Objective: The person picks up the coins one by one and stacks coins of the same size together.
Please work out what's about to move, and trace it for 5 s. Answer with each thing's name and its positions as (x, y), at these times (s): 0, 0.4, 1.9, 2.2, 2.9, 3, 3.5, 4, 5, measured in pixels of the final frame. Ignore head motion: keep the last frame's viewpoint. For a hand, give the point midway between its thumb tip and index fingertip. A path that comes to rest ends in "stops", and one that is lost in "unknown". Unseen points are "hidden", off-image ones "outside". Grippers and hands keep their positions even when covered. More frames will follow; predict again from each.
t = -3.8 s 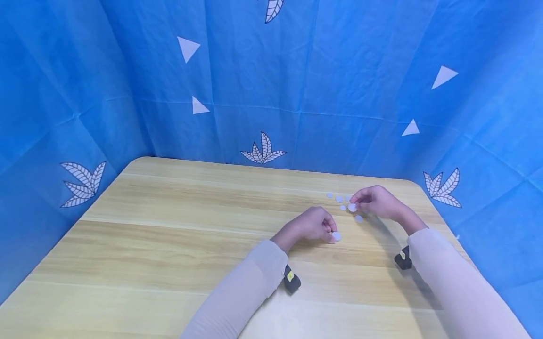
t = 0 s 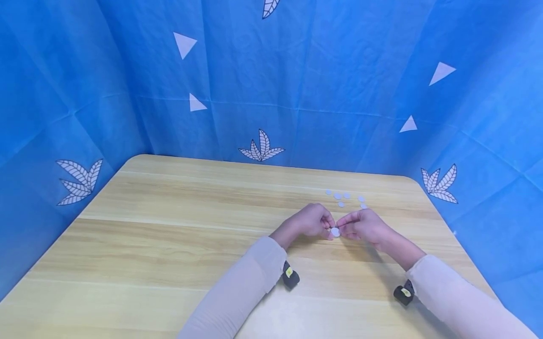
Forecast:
right hand: (337, 230) (336, 228) (355, 199) (351, 190) (339, 188) (339, 188) (333, 194) (334, 196) (337, 190)

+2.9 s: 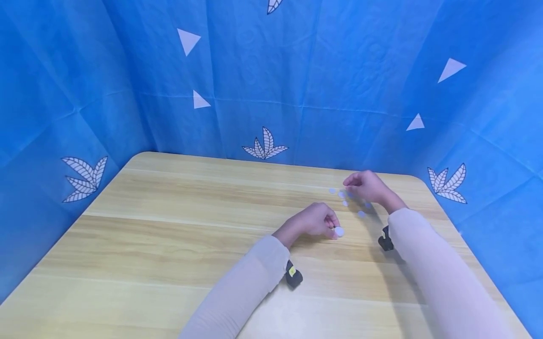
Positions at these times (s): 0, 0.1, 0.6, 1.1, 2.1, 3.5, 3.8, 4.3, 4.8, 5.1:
large silver coin: (343, 195) (343, 195) (343, 195) (343, 195) (342, 191) (352, 199) (354, 205) (354, 214) (349, 222) (344, 229)
right hand: (344, 187) (343, 187) (338, 193) (338, 195) (341, 189) (352, 197) (353, 203) (354, 213) (348, 222) (344, 227)

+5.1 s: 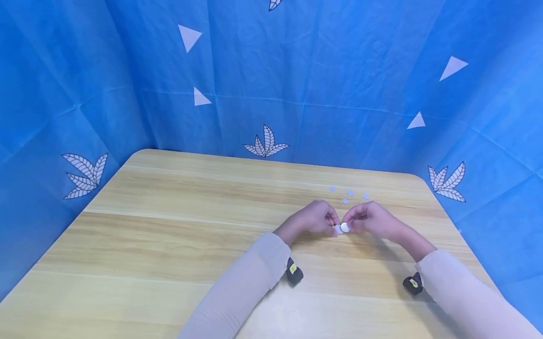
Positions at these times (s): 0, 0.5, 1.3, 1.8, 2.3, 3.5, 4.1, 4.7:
right hand: (344, 225) (341, 227) (341, 227) (341, 231) (341, 231) (365, 203) (369, 197) (363, 195)

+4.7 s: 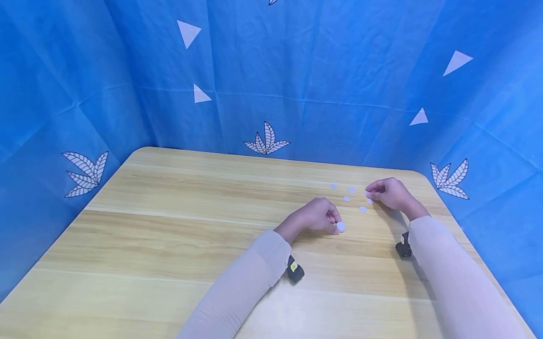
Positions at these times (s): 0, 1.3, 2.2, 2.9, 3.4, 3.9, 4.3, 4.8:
medium silver coin: (368, 194) (386, 209) (380, 224) (372, 228) stops
left hand: (337, 231) (337, 231) (337, 231) (337, 231) (337, 230) (338, 230) (338, 230) (331, 218)
right hand: (365, 193) (384, 210) (377, 226) (369, 229) stops

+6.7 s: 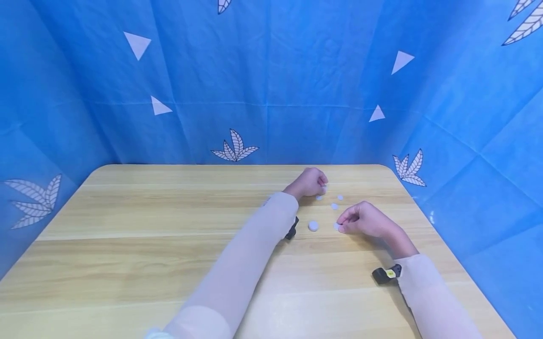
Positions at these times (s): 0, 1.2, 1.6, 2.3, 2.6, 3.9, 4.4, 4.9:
medium silver coin: (324, 188) (323, 189) (323, 192) (323, 192) (323, 192) (326, 192) (327, 198) (334, 212)
left hand: (324, 186) (322, 191) (323, 191) (322, 193) (322, 193) (322, 190) (324, 198) (330, 212)

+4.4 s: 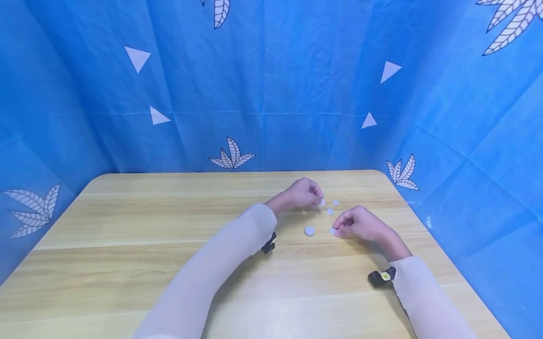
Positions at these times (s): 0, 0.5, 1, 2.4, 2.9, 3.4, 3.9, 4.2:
medium silver coin: (322, 202) (328, 216) (328, 222) (329, 227) (330, 227) stops
left hand: (319, 202) (325, 215) (325, 221) (324, 226) (325, 229) stops

